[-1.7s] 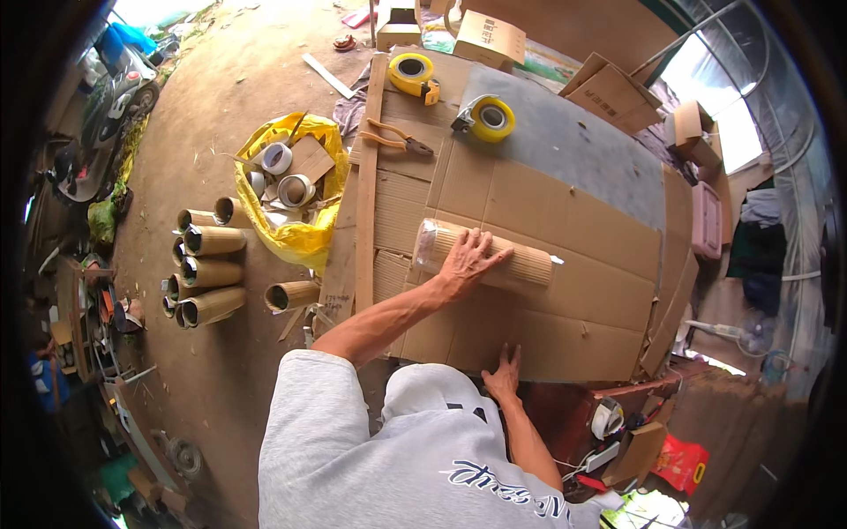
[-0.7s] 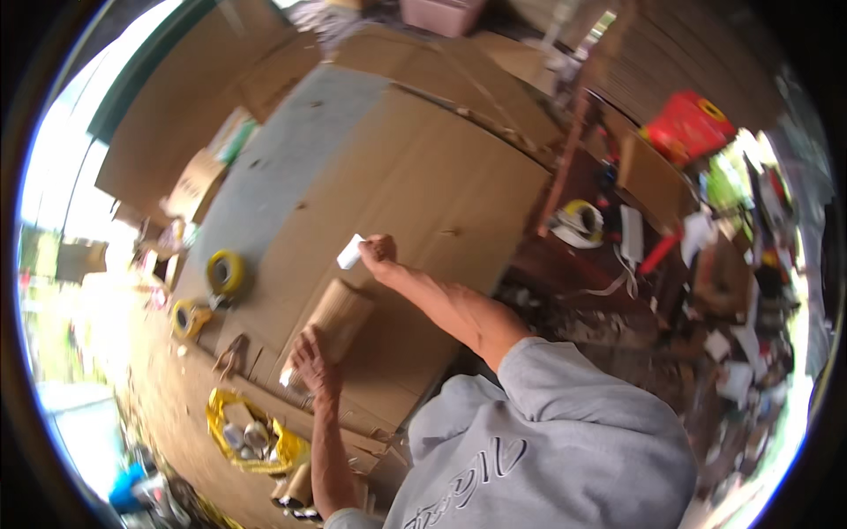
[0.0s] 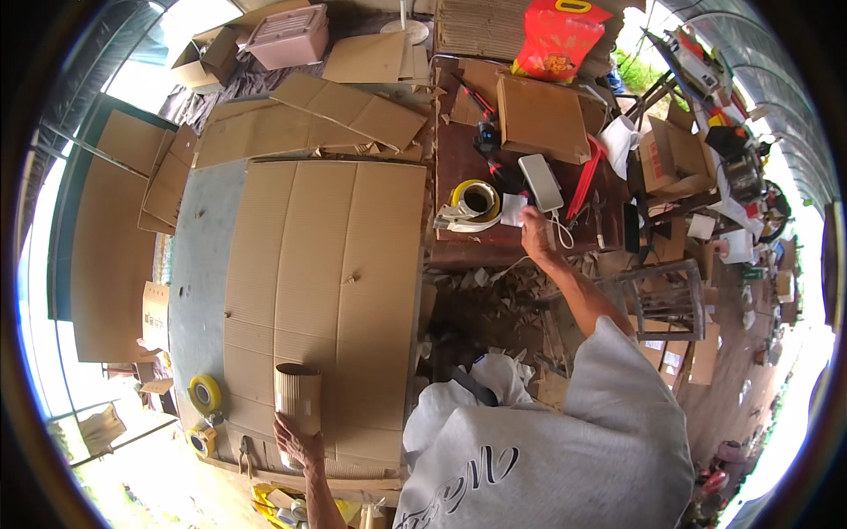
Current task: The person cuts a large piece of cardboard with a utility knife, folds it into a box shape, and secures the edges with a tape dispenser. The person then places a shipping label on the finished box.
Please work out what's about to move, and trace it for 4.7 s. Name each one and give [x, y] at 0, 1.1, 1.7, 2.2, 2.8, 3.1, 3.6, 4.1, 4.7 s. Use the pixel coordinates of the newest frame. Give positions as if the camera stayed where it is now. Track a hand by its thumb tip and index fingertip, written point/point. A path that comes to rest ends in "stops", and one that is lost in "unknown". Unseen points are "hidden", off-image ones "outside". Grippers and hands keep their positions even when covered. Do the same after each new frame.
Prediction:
rolled corrugated cardboard tube: [298, 405] [298, 405] [298, 406] [292, 413] [283, 416] [283, 420] [281, 421] [249, 431] [260, 495]
red and black utility knife: [504, 176] [504, 176] [494, 171] [516, 131] [321, 342] [316, 347] [312, 345] stops
left hand: [318, 433]/[275, 416] [322, 438]/[273, 418] [322, 435]/[274, 418] [318, 433]/[280, 415] [311, 429]/[273, 408] [313, 428]/[274, 409] [315, 427]/[275, 408] [285, 431]/[248, 444] [287, 478]/[277, 511]
right hand: [524, 221]/[522, 218] [509, 190]/[513, 178] [507, 185]/[511, 174] [503, 136]/[513, 129] [333, 348]/[316, 330] [328, 350]/[307, 335] [326, 346]/[305, 335] stops

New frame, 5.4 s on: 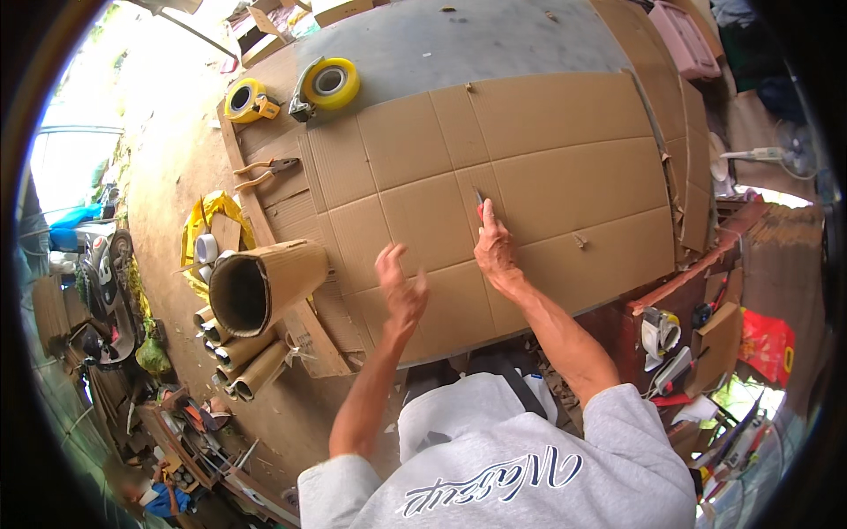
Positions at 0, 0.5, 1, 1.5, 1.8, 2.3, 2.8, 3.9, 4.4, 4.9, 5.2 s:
red and black utility knife: [482, 209] [481, 213] [461, 132] [454, 110] [453, 108] [467, 106] [470, 110] [475, 131] [476, 141] [474, 145] [478, 157]
left hand: [414, 269]/[400, 249] [458, 190]/[457, 158] [458, 190]/[455, 157] [461, 191]/[453, 156] [461, 191]/[453, 155] [452, 184]/[444, 151] unknown
right hand: [486, 229]/[492, 200] [483, 235]/[490, 203] [465, 147]/[466, 117] [455, 120]/[455, 99] [457, 115]/[455, 105] [454, 100]/[461, 112] [466, 105]/[464, 107] [469, 128]/[471, 127] [472, 138]/[472, 135] [470, 143]/[469, 141] [473, 153]/[473, 143]

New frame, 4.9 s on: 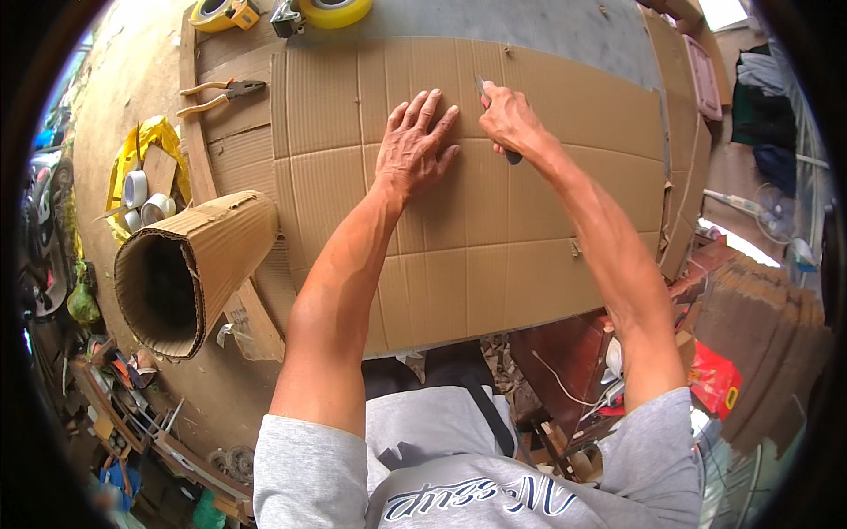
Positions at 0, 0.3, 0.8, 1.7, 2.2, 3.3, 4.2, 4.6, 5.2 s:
red and black utility knife: [495, 116] [493, 131] [495, 156] [495, 200] [495, 238] [498, 277] [492, 316] [490, 334] [580, 401]
right hand: [492, 113]/[489, 110] [490, 125]/[490, 113] [494, 160]/[493, 138] [496, 221]/[497, 180] [496, 256]/[497, 224] [497, 261]/[498, 248] [496, 314]/[496, 294] [494, 337]/[494, 308] [566, 403]/[566, 402]

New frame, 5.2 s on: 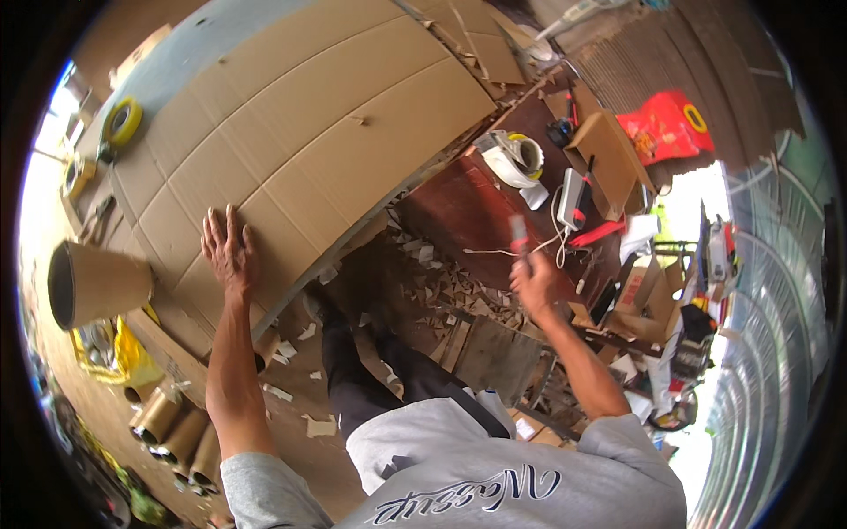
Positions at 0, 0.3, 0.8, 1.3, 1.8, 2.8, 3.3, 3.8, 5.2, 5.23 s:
rolled corrugated cardboard tube: [98, 283] [98, 283] [98, 283] [98, 283] [98, 283] [98, 283] [98, 283] [98, 283] [152, 217] [168, 209]
red and black utility knife: [520, 245] [577, 199] [587, 203] [587, 203] hidden hidden hidden hidden hidden hidden
large creased cardboard sheet: [291, 159] [291, 159] [291, 159] [292, 143] [289, 91] [335, 14] [357, 12] outside [376, 30] [376, 30]
narrow creased cardboard piece: hidden hidden hidden hidden hidden hidden hidden [257, 47] [185, 201] [185, 201]
left hand: [245, 228]/[229, 206] [247, 226]/[231, 203] [233, 251]/[200, 234] [196, 277]/[186, 287] [194, 222]/[211, 241] [244, 148]/[264, 165] [224, 139]/[243, 161] [206, 189]/[212, 201] [174, 278]/[130, 249] [178, 277]/[134, 248]
right hand: [517, 263]/[517, 262] [560, 210]/[569, 202] [408, 225]/[410, 214] [381, 183]/[388, 194] [345, 136]/[328, 134] [441, 10]/outside outside outside [281, 201]/[284, 179] [268, 201]/[276, 171]

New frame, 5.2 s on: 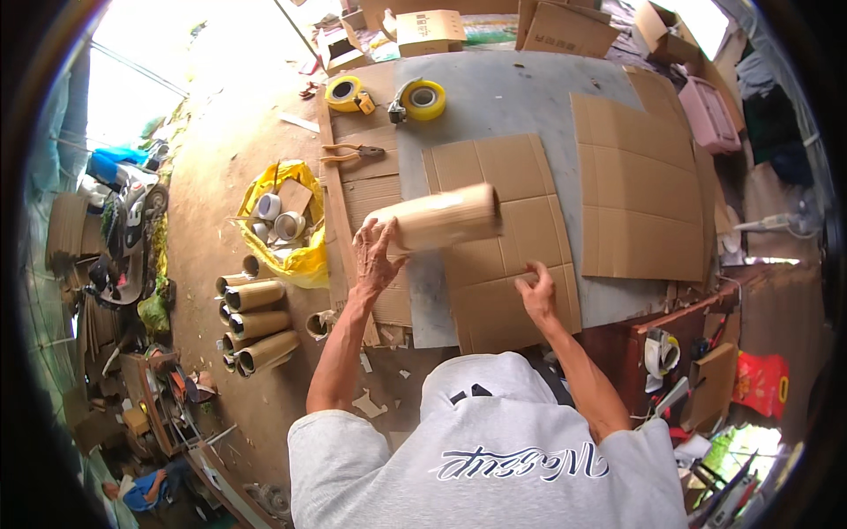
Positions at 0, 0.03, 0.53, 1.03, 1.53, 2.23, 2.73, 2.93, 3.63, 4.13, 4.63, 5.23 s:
rolled corrugated cardboard tube: [434, 221] [450, 226] [483, 233] [509, 239] [509, 235] [499, 234] [499, 234] [499, 234] hidden hidden hidden hidden
narrow creased cardboard piece: [503, 251] [503, 251] [503, 251] [503, 251] [495, 262] [419, 173] [439, 173] [430, 180] [433, 246] [467, 285] [477, 299] [500, 291]
left hand: [403, 258]/[387, 215] [405, 260]/[389, 216] [442, 245]/[424, 224] [482, 257]/[441, 245] [481, 265]/[487, 224] [462, 183]/[460, 158] [486, 188]/[486, 162] [502, 255]/[505, 228] [482, 295]/[482, 275] [464, 293]/[458, 264] [420, 259]/[436, 254] [408, 255]/[419, 252]
right hand: [519, 278]/[529, 263] [512, 272]/[527, 253] [532, 242]/[551, 231] [568, 275]/[587, 269] [531, 338]/[530, 341] [524, 243]/[519, 251] [525, 237]/[516, 245] [538, 241]/[515, 251] [547, 294]/[567, 256] [552, 293]/[571, 266] [555, 290]/[568, 264] [552, 290]/[561, 263]

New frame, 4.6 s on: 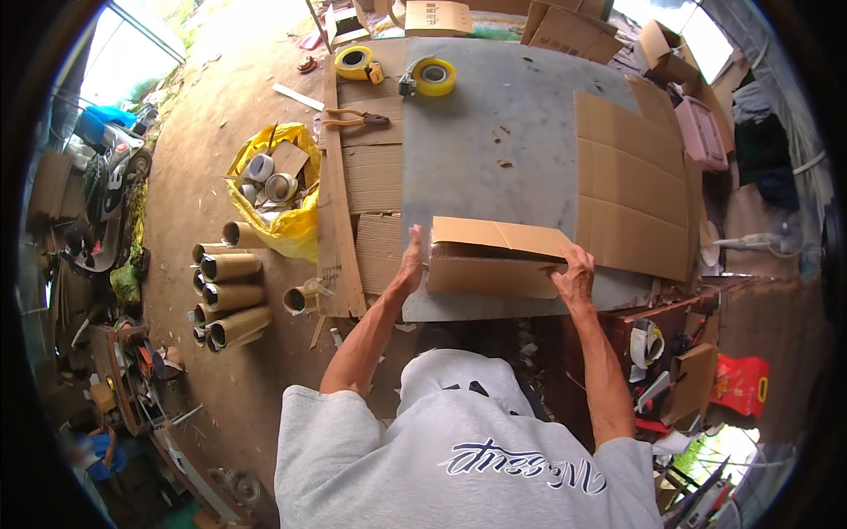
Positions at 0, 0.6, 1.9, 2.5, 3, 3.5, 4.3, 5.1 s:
narrow creased cardboard piece: [498, 254] [497, 256] [507, 261] [527, 252] [525, 239] [523, 253] [516, 240] [534, 175]
white tape dispenser with yellow tape: [646, 344] [646, 344] [637, 332] [560, 315] [525, 304] [532, 296] [544, 292] [569, 290]
left hand: [419, 228]/[433, 228] [407, 225]/[414, 225] [492, 250]/[507, 237] [519, 262]/[532, 244] [528, 272]/[545, 249] [535, 257]/[546, 263] [542, 213]/[547, 216] [551, 273]/[582, 251]
right hand: [549, 272]/[564, 248] [547, 271]/[558, 246] [623, 336]/[633, 339] [547, 337]/[548, 319] [514, 334]/[530, 308] [519, 328]/[536, 305] [554, 314]/[550, 293] [573, 310]/[570, 303]

